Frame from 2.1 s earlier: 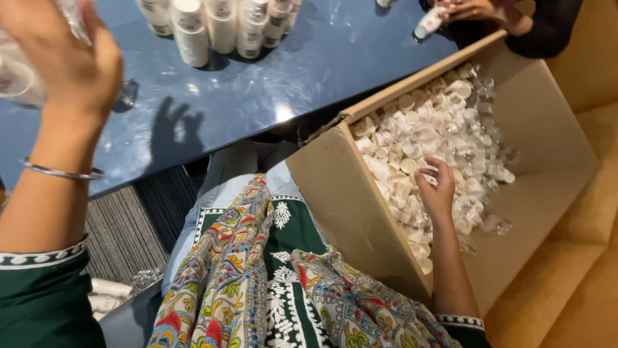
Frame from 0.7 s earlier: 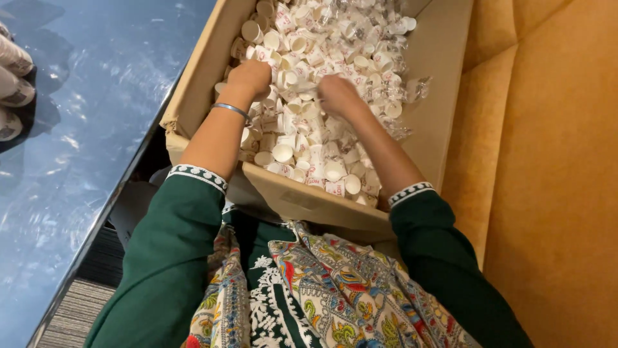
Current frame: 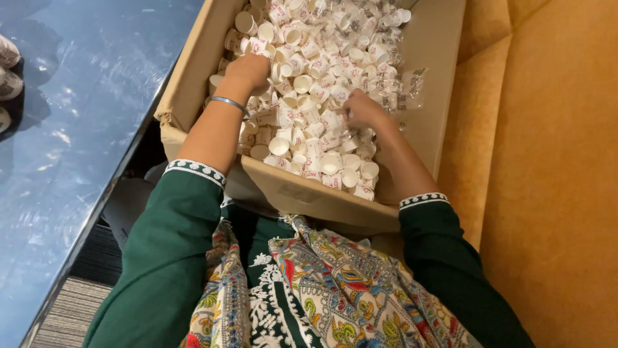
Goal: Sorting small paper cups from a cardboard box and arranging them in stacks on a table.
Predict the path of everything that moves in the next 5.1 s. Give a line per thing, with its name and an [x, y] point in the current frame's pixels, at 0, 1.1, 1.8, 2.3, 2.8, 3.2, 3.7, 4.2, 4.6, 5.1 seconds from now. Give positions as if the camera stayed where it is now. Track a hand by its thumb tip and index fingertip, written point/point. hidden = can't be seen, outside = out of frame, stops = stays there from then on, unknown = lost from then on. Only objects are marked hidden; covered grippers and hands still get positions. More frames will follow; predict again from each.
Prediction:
crumpled clear plastic wrapper: [408, 89] [408, 89] [408, 89] [381, 93] [388, 104] [403, 102] [382, 75] stops
left hand: [258, 81]/[263, 76] [277, 126]/[281, 124] [274, 118]/[277, 116] [275, 122]/[275, 118] [281, 125]/[279, 118] [274, 113]/[270, 105] [274, 112]/[270, 101] [271, 93]/[267, 86] [270, 62]/[255, 41] [266, 76]/[252, 58]
right hand: [352, 127]/[347, 120] [357, 67]/[356, 50] [356, 75]/[357, 75] [382, 54]/[389, 44] [396, 54]/[400, 45] [396, 100]/[405, 96] [348, 49]/[356, 47] [312, 65]/[321, 71] [273, 121]/[265, 115] [279, 49]/[285, 43]

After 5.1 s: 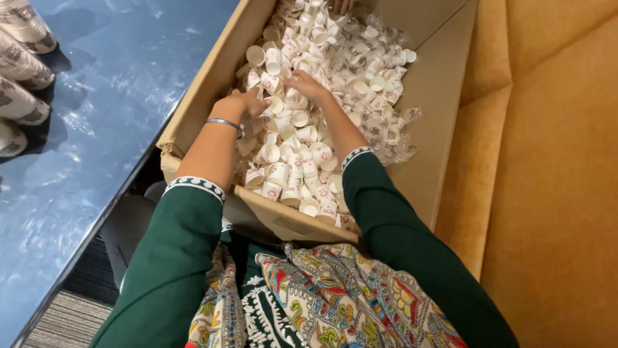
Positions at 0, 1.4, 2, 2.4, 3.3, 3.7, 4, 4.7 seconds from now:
stack of small white paper cups: hidden hidden hidden hidden hidden hidden [305, 97] [317, 88]
left hand: [270, 104]/[257, 86] [256, 95]/[255, 86] [264, 84]/[260, 77] [266, 86]/[263, 79] [262, 83]/[260, 75] [262, 84]/[260, 77] [264, 80]/[258, 73] [265, 75]/[265, 72]
right hand: [283, 78]/[290, 72] [279, 140]/[252, 128] [301, 104]/[300, 95] [281, 108]/[284, 105] [281, 113]/[280, 100] [291, 125]/[289, 108] [293, 95]/[295, 86] [306, 92]/[318, 66]

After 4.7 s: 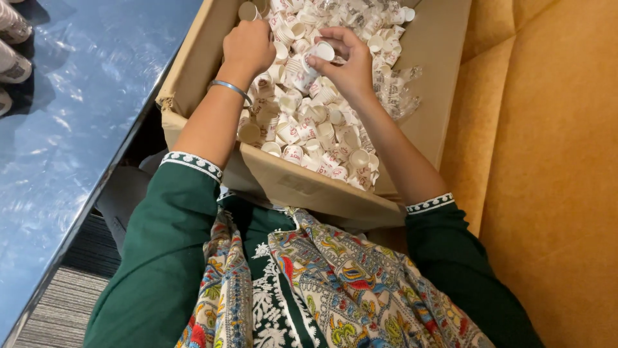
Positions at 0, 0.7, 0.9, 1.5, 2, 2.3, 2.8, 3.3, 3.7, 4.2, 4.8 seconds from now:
stack of small white paper cups: [322, 54] [294, 44] [288, 54] [286, 54] [282, 36] [272, 27] [281, 51] [285, 39] [272, 26] [274, 38] [284, 57]
small white paper cup with red print: hidden hidden [289, 80] [305, 54] hidden hidden hidden hidden hidden hidden hidden
small white paper cup with red print: hidden hidden hidden hidden hidden [255, 86] [292, 49] hidden hidden hidden hidden
small white paper cup with red print: hidden hidden hidden hidden hidden hidden hidden hidden hidden [272, 81] [305, 43]
left hand: [264, 39]/[265, 37] [304, 54]/[300, 38] [297, 65]/[289, 46] [296, 66]/[291, 46] [293, 38]/[282, 20] [275, 25]/[274, 18] [276, 38]/[279, 39] [271, 30]/[279, 23] [266, 11]/[270, 13] [265, 23]/[274, 24] [291, 39]/[288, 44]
right hand: [310, 59]/[323, 30] [325, 49]/[315, 43] [288, 92]/[284, 89] [304, 55]/[312, 56] [306, 69]/[309, 48] [266, 92]/[259, 80] [296, 51]/[302, 56] [293, 65]/[303, 45] [268, 85]/[274, 61] [271, 95]/[267, 68] [297, 56]/[299, 38]

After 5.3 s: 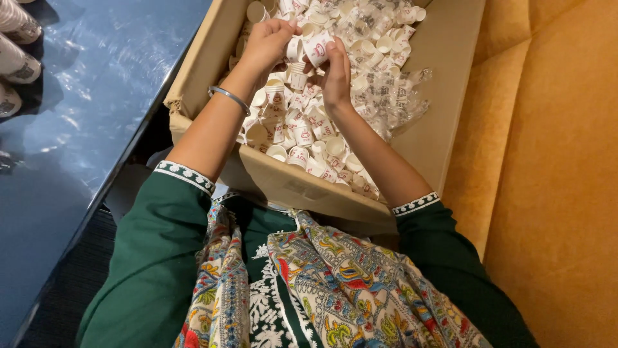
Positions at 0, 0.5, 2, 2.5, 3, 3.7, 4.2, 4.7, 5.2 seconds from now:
stack of small white paper cups: [295, 47] [302, 48] [293, 55] [301, 63] [284, 49] [291, 60] [294, 65] [296, 66] [298, 60]
small white paper cup with red print: hidden hidden hidden hidden hidden hidden [299, 103] [309, 66] hidden
left hand: [296, 22]/[300, 34] [291, 20]/[304, 34] [297, 39]/[291, 48] [297, 45]/[296, 53] [286, 32]/[280, 40] [296, 42]/[286, 52] [301, 48]/[292, 58] [307, 45]/[302, 54] [305, 42]/[294, 49]
right hand: [329, 45]/[316, 46] [315, 49]/[312, 39] [307, 124]/[308, 117] [301, 64]/[310, 42] [300, 107]/[288, 94] [313, 137]/[324, 135] [302, 117]/[310, 107] [306, 71]/[323, 54] [298, 124]/[300, 116]

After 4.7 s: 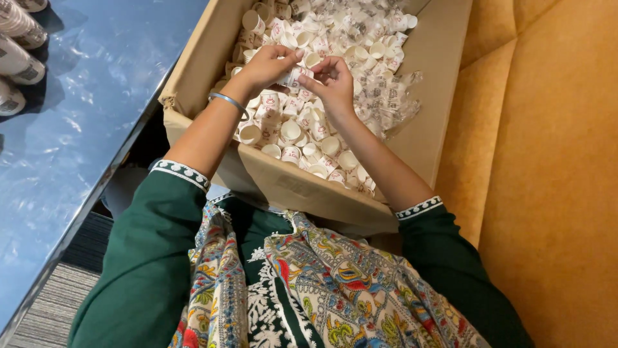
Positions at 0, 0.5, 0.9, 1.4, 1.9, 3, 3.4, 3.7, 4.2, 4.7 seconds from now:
stack of small white paper cups: [293, 75] [295, 70] [293, 74] [288, 57] [295, 59] [298, 69] [291, 59] [296, 69] stops
small white paper cup with red print: hidden hidden hidden hidden hidden hidden [332, 113] [331, 115] [339, 60] [312, 66]
left hand: [303, 56]/[298, 63] [301, 53]/[290, 59] [302, 59]/[293, 63] [283, 31]/[276, 37] [301, 72]/[292, 55] [303, 68]/[296, 55] [298, 59]/[291, 54] [303, 66]/[297, 62] [306, 65]/[308, 59] [309, 73]/[302, 62]
right hand: [302, 80]/[319, 64] [296, 131]/[298, 123] [310, 72]/[315, 80] [311, 80]/[310, 46] [329, 92]/[324, 67] [309, 74]/[310, 49] [327, 116]/[335, 100] [333, 114]/[336, 105] [349, 55]/[335, 43] [325, 63]/[312, 61]

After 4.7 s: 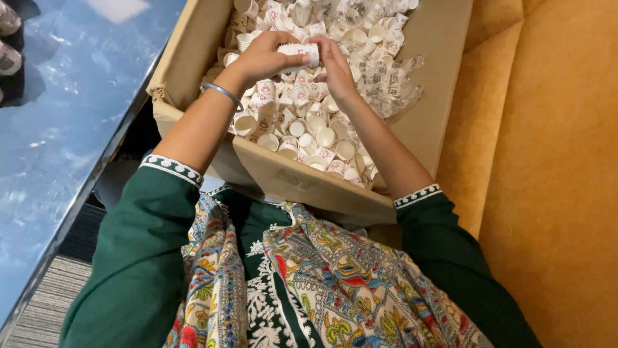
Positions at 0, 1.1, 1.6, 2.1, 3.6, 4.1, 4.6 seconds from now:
stack of small white paper cups: [298, 55] [298, 66] [296, 67] [291, 56] [295, 69] [295, 63] [292, 70]
small white paper cup with red print: hidden hidden hidden hidden [328, 70] [310, 63] hidden
left hand: [308, 63]/[301, 51] [306, 71]/[294, 57] [303, 73]/[294, 60] [303, 61]/[294, 51] [306, 70]/[297, 65] [303, 67]/[290, 50] [300, 71]/[282, 62]
right hand: [324, 52]/[311, 49] [316, 84]/[315, 79] [320, 68]/[326, 71] [322, 73]/[324, 46] [348, 56]/[335, 57] [331, 54]/[314, 58] [304, 111]/[309, 100]

